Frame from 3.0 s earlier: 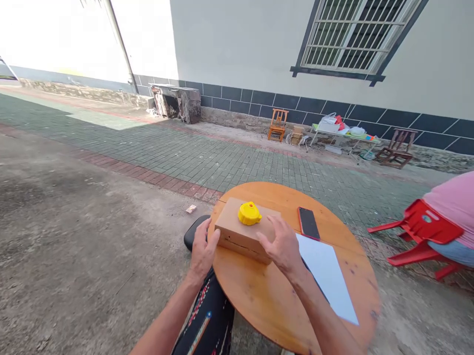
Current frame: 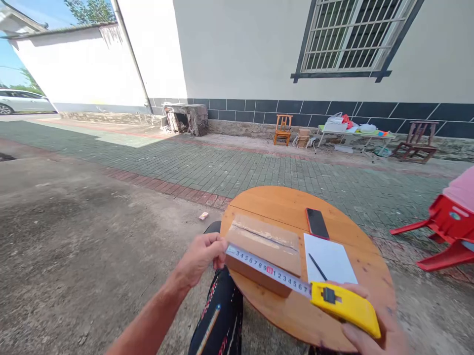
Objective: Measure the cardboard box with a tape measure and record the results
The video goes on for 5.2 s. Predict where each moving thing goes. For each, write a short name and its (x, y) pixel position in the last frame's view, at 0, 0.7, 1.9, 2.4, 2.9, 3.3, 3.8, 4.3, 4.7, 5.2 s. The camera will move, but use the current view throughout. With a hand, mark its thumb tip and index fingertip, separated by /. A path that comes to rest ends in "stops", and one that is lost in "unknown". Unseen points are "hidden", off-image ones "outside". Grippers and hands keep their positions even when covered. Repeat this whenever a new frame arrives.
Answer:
yellow tape measure: (345, 307) (323, 245) (338, 257) (340, 256) (286, 303) (257, 298) (258, 307) (285, 302) (309, 298) (333, 315)
left hand: (232, 245)/(225, 256) (238, 215)/(234, 221) (243, 219)/(239, 226) (241, 212)/(236, 217) (280, 219)/(271, 222) (277, 225)/(269, 229) (271, 227)/(268, 232) (272, 226)/(272, 233) (278, 218)/(277, 226) (258, 253)/(275, 229)
right hand: (338, 304)/(341, 282) (321, 244)/(324, 241) (334, 258)/(337, 252) (337, 257)/(341, 251) (273, 299)/(290, 271) (246, 308)/(267, 269) (241, 315)/(267, 277) unknown

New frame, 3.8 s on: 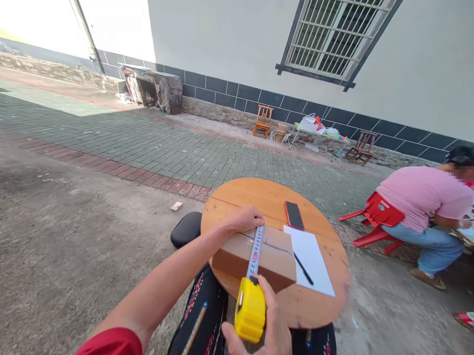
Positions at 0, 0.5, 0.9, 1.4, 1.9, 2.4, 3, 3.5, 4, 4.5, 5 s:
brown cardboard box: (253, 257) (253, 257) (254, 255) (256, 248) (256, 225) (256, 233) stops
yellow tape measure: (250, 310) (278, 302) (301, 296) (318, 306) (326, 308) (315, 303) (278, 320) (251, 281) (252, 283) (262, 277) (278, 286)
left hand: (260, 223)/(257, 229) (261, 223)/(260, 229) (270, 215)/(266, 222) (247, 251)/(263, 225) (268, 216)/(263, 205) (288, 258)/(282, 268) (259, 212)/(247, 217) (263, 205)/(259, 202) (260, 206)/(256, 204) (262, 197)/(258, 197) (251, 267)/(255, 256)

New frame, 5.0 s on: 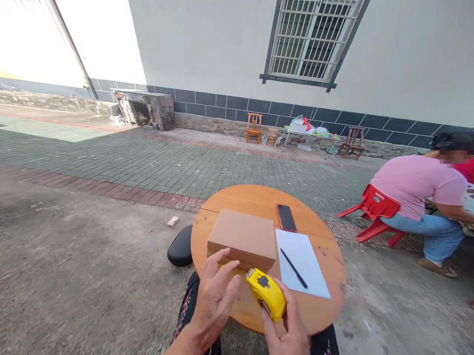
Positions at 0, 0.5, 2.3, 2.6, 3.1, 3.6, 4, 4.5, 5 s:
brown cardboard box: (242, 240) (244, 240) (224, 228) stops
yellow tape measure: (266, 293) (294, 259) (233, 218) stops
black pen: (294, 268) (294, 268) (294, 268) (304, 264) (355, 353) (388, 336) (336, 282) (349, 320) (324, 295)
left hand: (235, 276)/(240, 264) (212, 235)/(208, 228) (207, 267)/(199, 253) (232, 314)/(230, 293) (258, 350)/(267, 340) (275, 314)/(282, 296) (287, 306)/(289, 281) (280, 312)/(283, 297) (281, 310)/(287, 299)
right hand: (267, 303)/(274, 283) (295, 263)/(297, 251) (299, 264)/(297, 262) (308, 272)/(305, 276) outside/(339, 337) (370, 319)/(358, 314) (328, 280)/(322, 271) (328, 303)/(325, 304) (303, 286)/(300, 290)

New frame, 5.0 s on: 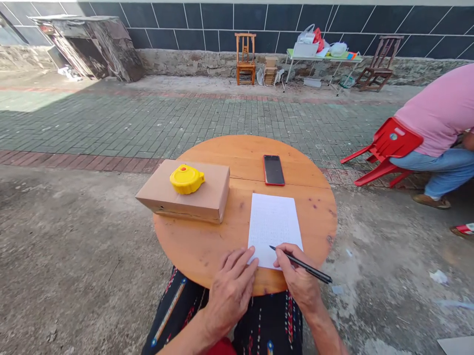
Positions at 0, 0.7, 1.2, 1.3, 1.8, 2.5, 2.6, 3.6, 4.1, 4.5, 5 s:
black pen: (301, 263) (288, 258) (287, 258) (286, 258) (291, 259) stops
right hand: (278, 250)/(275, 252) (268, 245)/(266, 252) (268, 246)/(265, 252) (267, 245)/(265, 251) (271, 246)/(268, 252) stops

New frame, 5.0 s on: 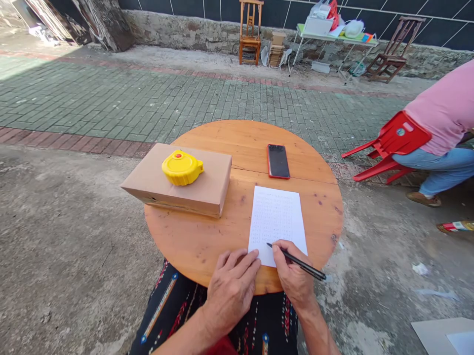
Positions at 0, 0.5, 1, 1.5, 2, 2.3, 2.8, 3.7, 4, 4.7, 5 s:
black pen: (296, 260) (296, 260) (295, 260) (296, 260) (300, 262) (298, 261) (297, 260) (300, 261) (300, 261) (315, 263) (319, 270)
right hand: (276, 246)/(272, 250) (276, 245)/(272, 250) (275, 245)/(272, 250) (275, 246)/(272, 252) (279, 246)/(275, 249) (278, 246)/(274, 250) (277, 245)/(273, 250) (280, 245)/(276, 249) (280, 245)/(276, 248) (292, 243)/(288, 246) (299, 250)/(299, 241)

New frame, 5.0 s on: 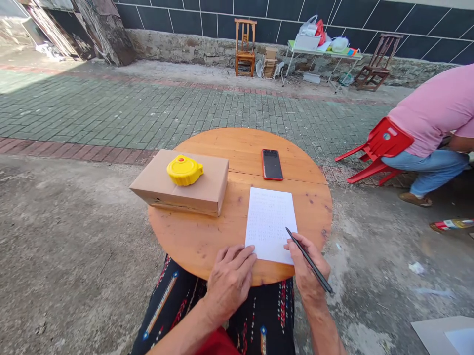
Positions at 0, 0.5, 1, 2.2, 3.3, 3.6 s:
black pen: (309, 259) (293, 246) (281, 234) (282, 211) stops
left hand: (248, 265)/(258, 257) (251, 266)/(259, 259) (253, 271)/(260, 260) (262, 253)/(267, 242) (139, 226)/(140, 211) (134, 178)/(139, 170)
right hand: (291, 243)/(291, 236) (297, 240)/(289, 225) (293, 239)/(282, 225) (275, 233)/(277, 217) (229, 207)/(234, 190) (173, 180)/(189, 158)

